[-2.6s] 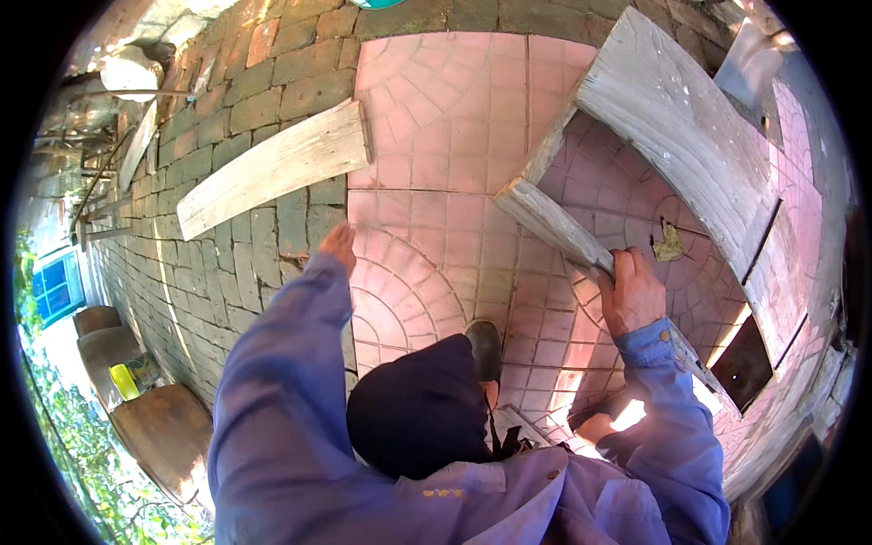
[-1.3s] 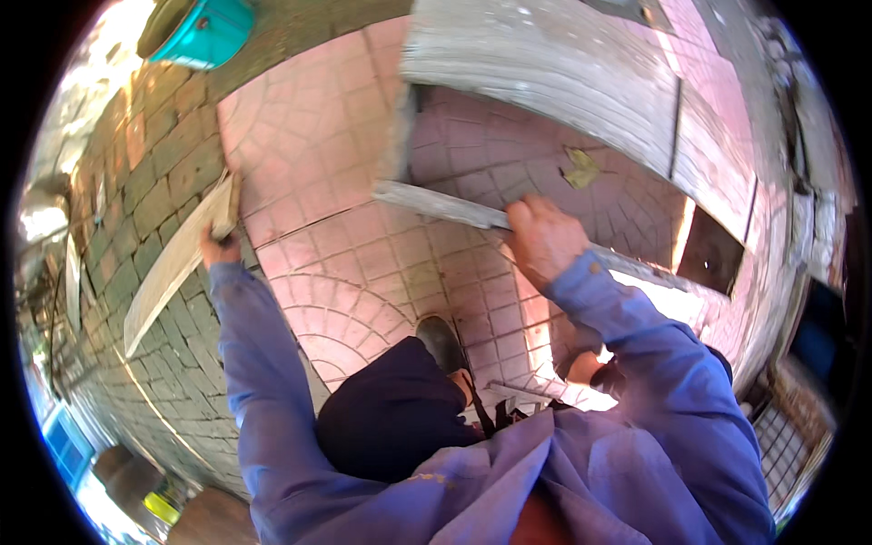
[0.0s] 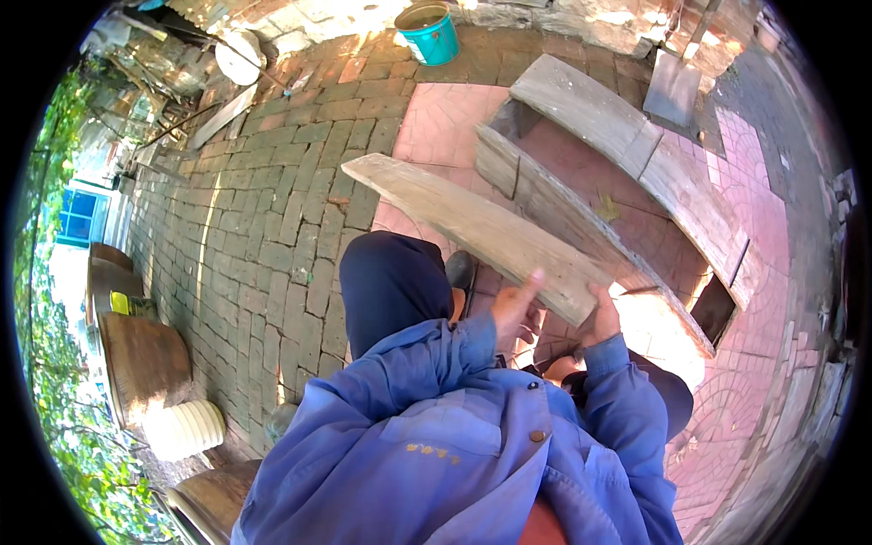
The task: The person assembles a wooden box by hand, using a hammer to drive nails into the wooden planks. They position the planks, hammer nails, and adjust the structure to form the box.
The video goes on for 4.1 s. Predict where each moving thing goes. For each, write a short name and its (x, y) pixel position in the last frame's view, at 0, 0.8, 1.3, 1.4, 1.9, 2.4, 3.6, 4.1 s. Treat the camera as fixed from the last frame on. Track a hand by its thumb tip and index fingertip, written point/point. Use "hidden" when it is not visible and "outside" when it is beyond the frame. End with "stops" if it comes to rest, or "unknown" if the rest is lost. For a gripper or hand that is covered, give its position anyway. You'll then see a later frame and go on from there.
long weathered wooden plank: (477, 226) (492, 220) (591, 194) (596, 193) (606, 187) (616, 210) (637, 214) (616, 214)
left hand: (532, 271)/(538, 299) (505, 240)/(505, 231) (614, 233)/(591, 203) (633, 235)/(611, 186) (625, 232)/(624, 196) (594, 244)/(578, 243) (629, 224)/(622, 226) (623, 268)/(614, 268)
right hand: (592, 283)/(577, 275) (614, 338)/(602, 319) (630, 368)/(614, 353) (636, 366)/(618, 358) (687, 357)/(674, 337) (627, 363)/(635, 357) (568, 341)/(569, 340) (647, 334)/(624, 320)

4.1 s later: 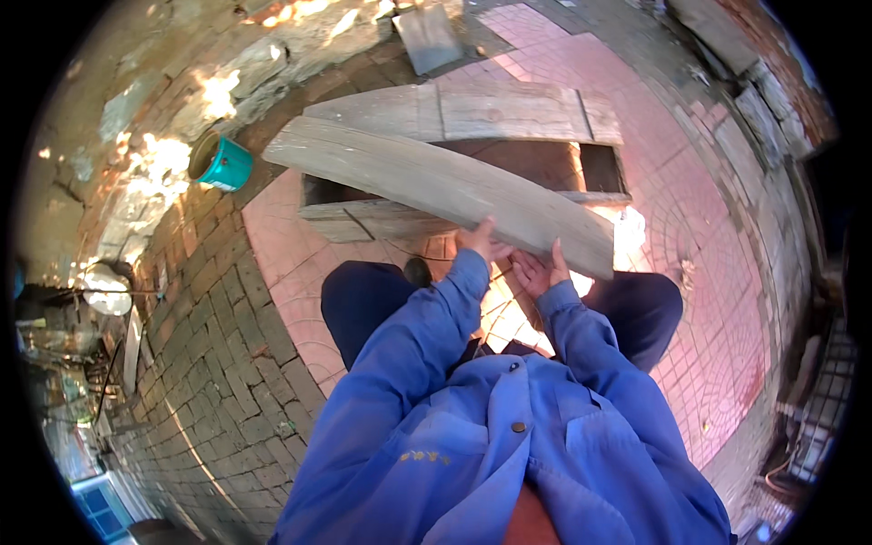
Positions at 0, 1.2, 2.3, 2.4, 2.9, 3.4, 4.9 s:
long weathered wooden plank: (443, 183) (454, 177) (478, 207) (472, 209) (461, 171) (461, 167) (458, 176)
left hand: (490, 213)/(486, 217) (425, 186)/(429, 198) (467, 236)/(468, 220) (448, 227)/(444, 209) (457, 152)/(445, 136) (455, 136)/(446, 113) (294, 175)/(297, 181)
right hand: (556, 239)/(532, 245) (584, 213)/(575, 215) (609, 208)/(602, 218) (612, 206)/(603, 217) (591, 176)/(588, 188) (561, 203)/(557, 212) (644, 181)/(643, 180)

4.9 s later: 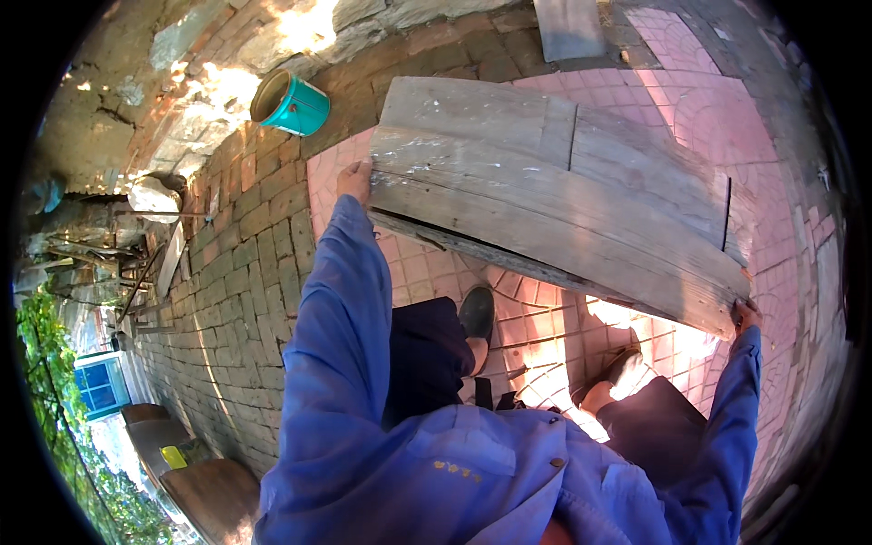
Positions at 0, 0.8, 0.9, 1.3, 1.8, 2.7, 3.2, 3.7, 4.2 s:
long weathered wooden plank: (559, 222) (548, 246) (544, 251) (554, 279) (539, 303) (539, 300) (547, 300) (659, 304) (723, 531)
left hand: (364, 157)/(367, 160) (294, 188)/(328, 165) (294, 200)/(327, 176) (320, 229)/(344, 213) (338, 264)/(354, 256) (355, 234)/(358, 243) (365, 231)/(373, 234) (396, 209)/(420, 215) (550, 298)/(551, 234)
right hand: (738, 295)/(737, 290) (769, 311)/(759, 303) (773, 314)/(763, 305) (764, 331)/(757, 323) (724, 369)/(723, 358) (719, 351)/(713, 348) (723, 349)/(714, 342) unknown

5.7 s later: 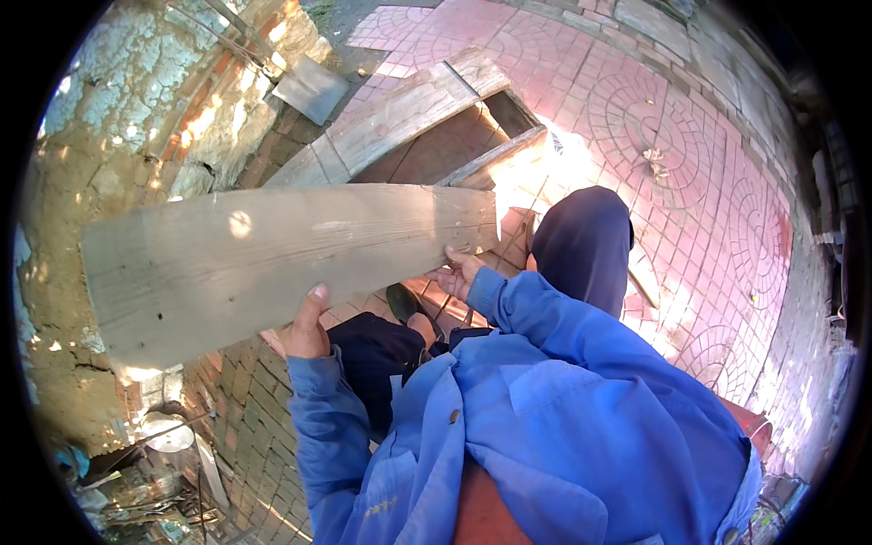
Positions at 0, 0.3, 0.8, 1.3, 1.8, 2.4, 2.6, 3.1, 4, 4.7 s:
long weathered wooden plank: (320, 248) (326, 187) (568, 100) (579, 118) (571, 125) (615, 145) (616, 152) (434, 180) (411, 193) (398, 212)
left hand: (318, 290)/(290, 269) (355, 225)/(331, 211) (484, 276)/(477, 263) (466, 289)/(464, 289) (480, 300)/(472, 294) (547, 214)/(544, 182) (543, 213)/(546, 183) (412, 207)/(399, 193) (270, 275)/(254, 281) (276, 279)/(278, 299)
right hand: (446, 243)/(434, 257) (451, 232)/(457, 236) (568, 136)/(576, 123) (609, 107)/(621, 102) (615, 110)/(627, 102) (609, 165)/(626, 155) (618, 167)/(635, 155) (482, 138)/(480, 156) (534, 116)/(544, 113) (563, 127)/(566, 123)

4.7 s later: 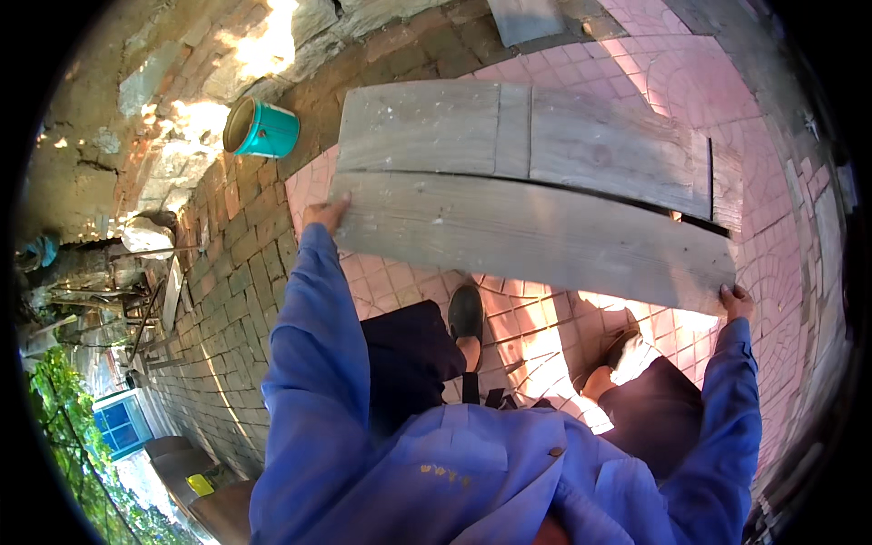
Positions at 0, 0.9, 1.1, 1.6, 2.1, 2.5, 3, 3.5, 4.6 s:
long weathered wooden plank: (538, 234) (536, 226) (558, 229) (562, 223) (569, 229) (557, 227) (550, 231) (561, 229) (576, 202)
left hand: (347, 196)/(336, 213) (322, 232)/(325, 228) (319, 221)/(321, 215) (313, 211)/(316, 215) (331, 214)/(327, 211) (337, 214)/(327, 214) (331, 217)/(343, 213) (344, 205)/(321, 217) (662, 310)/(698, 282)
right hand: (724, 284)/(728, 279) (713, 275)/(721, 278) (714, 269)/(728, 276) (709, 277)/(711, 284) (713, 282)/(714, 288) (714, 273)/(713, 280) (721, 283)/(713, 283) (720, 281)/(717, 295) (660, 404)/(662, 405)

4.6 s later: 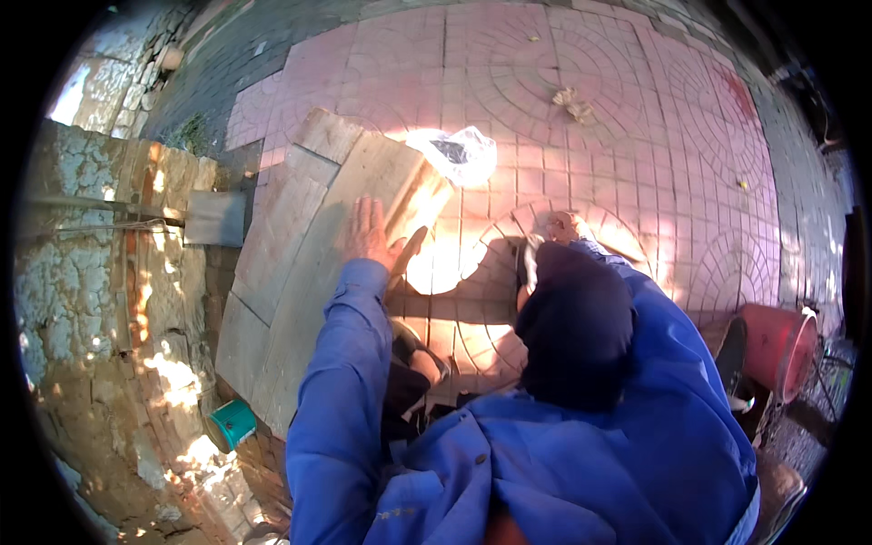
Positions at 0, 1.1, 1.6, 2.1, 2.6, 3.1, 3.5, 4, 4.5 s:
claw hammer with wooden handle: (606, 245) (606, 245) (606, 245) (606, 245) (606, 245) (592, 241) (591, 247) (543, 197) (443, 157)
small metal nails: hidden hidden hidden (435, 202) (461, 235) (440, 208) (424, 188) (406, 166) (411, 166)
left hand: (399, 236)/(376, 197) (403, 215)/(383, 181) (407, 214)/(389, 179) (417, 222)/(423, 198) (463, 234)/(462, 229) (384, 182)/(385, 182) (402, 169)/(400, 171) (409, 170)/(406, 170) (412, 166)/(407, 165)
right hand: (562, 229)/(570, 225) (468, 169)/(470, 169) (469, 167)/(477, 168) (443, 202)/(441, 203) (476, 228)/(462, 199) (577, 242)/(577, 231) (593, 255)/(596, 246) (551, 222)/(555, 213) (468, 185)/(480, 186)

